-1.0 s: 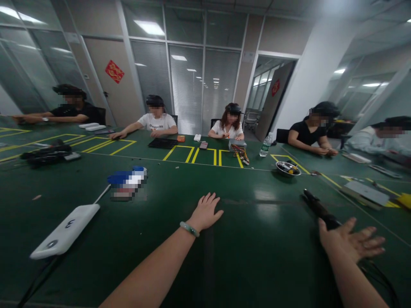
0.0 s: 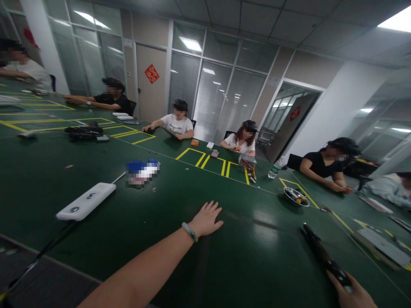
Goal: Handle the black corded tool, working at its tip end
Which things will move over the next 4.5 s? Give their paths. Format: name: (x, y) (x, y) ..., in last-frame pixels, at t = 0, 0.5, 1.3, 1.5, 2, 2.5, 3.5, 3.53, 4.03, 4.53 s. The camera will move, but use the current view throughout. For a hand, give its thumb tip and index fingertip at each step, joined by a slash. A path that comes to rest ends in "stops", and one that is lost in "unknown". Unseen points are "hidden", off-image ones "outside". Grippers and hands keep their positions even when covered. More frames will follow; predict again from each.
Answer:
black corded electric screwdriver: (325, 256) (282, 239) (201, 209) stops
left hand: (224, 223)/(223, 209) (229, 233)/(235, 214) (219, 228)/(230, 205) (217, 220)/(229, 203) (225, 227)/(227, 217) (222, 225)/(225, 216) (228, 223)/(229, 221) stops
right hand: (333, 275)/(337, 269) (292, 256)/(296, 248) (216, 220)/(217, 209) (217, 219)/(218, 206) (245, 239)/(242, 232) (245, 230)/(248, 232) (235, 227)/(235, 226) (235, 227)/(235, 226) (233, 226)/(233, 226) (232, 223)/(231, 223)

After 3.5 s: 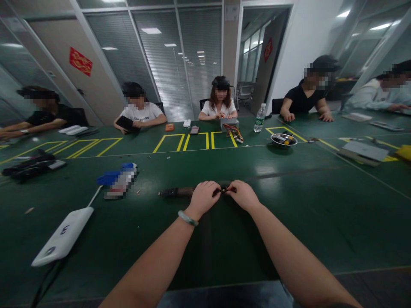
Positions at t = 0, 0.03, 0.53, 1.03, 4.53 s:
black corded electric screwdriver: (193, 192) (193, 192) (192, 192) (191, 192) (258, 171)
left hand: (220, 193)/(220, 191) (220, 193)/(220, 191) (219, 193)/(221, 191) (219, 193)/(220, 191) (221, 199)/(215, 178)
right hand: (229, 192)/(229, 192) (229, 192)/(229, 192) (227, 193)/(227, 192) (225, 191)/(224, 191) (274, 179)/(274, 173)

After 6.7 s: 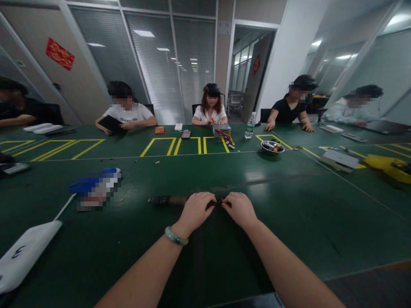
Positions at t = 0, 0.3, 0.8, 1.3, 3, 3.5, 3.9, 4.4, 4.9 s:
black corded electric screwdriver: (184, 201) (182, 201) (181, 202) (176, 205) (257, 181) hidden hidden hidden hidden
right hand: (224, 204)/(224, 204) (222, 205)/(222, 206) (221, 203)/(221, 204) (219, 203)/(220, 203) (284, 190)/(287, 193) unknown

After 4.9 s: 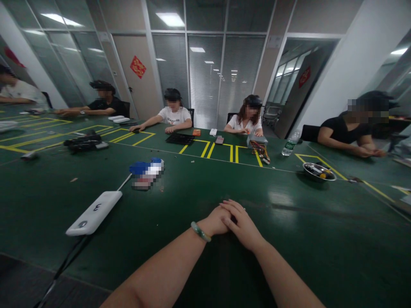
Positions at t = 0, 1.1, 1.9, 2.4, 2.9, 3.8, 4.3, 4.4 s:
black corded electric screwdriver: hidden outside outside outside (392, 246) (225, 200) (230, 204) (233, 207)
right hand: (225, 218)/(221, 205) (229, 220)/(230, 200) outside outside unknown

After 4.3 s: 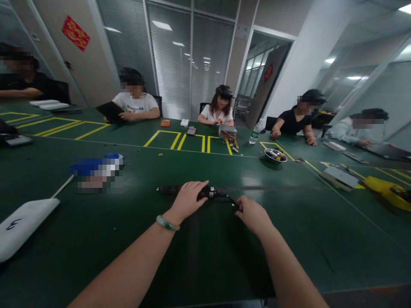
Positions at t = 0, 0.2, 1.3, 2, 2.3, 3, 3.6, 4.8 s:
black corded electric screwdriver: (188, 191) (191, 194) (210, 201) (206, 201) (206, 201) (204, 201) (200, 201) (208, 204)
left hand: (207, 197)/(209, 181) (211, 200)/(212, 184) (221, 204)/(223, 201) stops
right hand: (238, 214)/(237, 206) (237, 211)/(234, 208) (230, 205)/(229, 205) (228, 206)/(226, 206) (228, 205)/(227, 208) (227, 203)/(227, 205) (227, 201)/(223, 196) (232, 209)/(229, 209)

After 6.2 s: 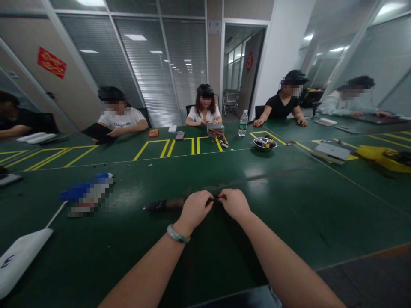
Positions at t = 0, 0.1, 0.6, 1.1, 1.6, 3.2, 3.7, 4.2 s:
black corded electric screwdriver: (180, 204) (179, 204) (178, 203) (174, 204) (160, 208) hidden (308, 200) (308, 200)
left hand: (212, 202)/(213, 200) (212, 202)/(213, 200) (212, 203)/(213, 200) (212, 202)/(213, 200) (206, 202)/(213, 192) (205, 203)/(203, 189) (211, 212)/(212, 195) (212, 210)/(217, 194)
right hand: (221, 198)/(219, 198) (221, 199)/(219, 199) (219, 201)/(218, 201) (218, 197)/(214, 191) (216, 195)/(214, 195) unknown

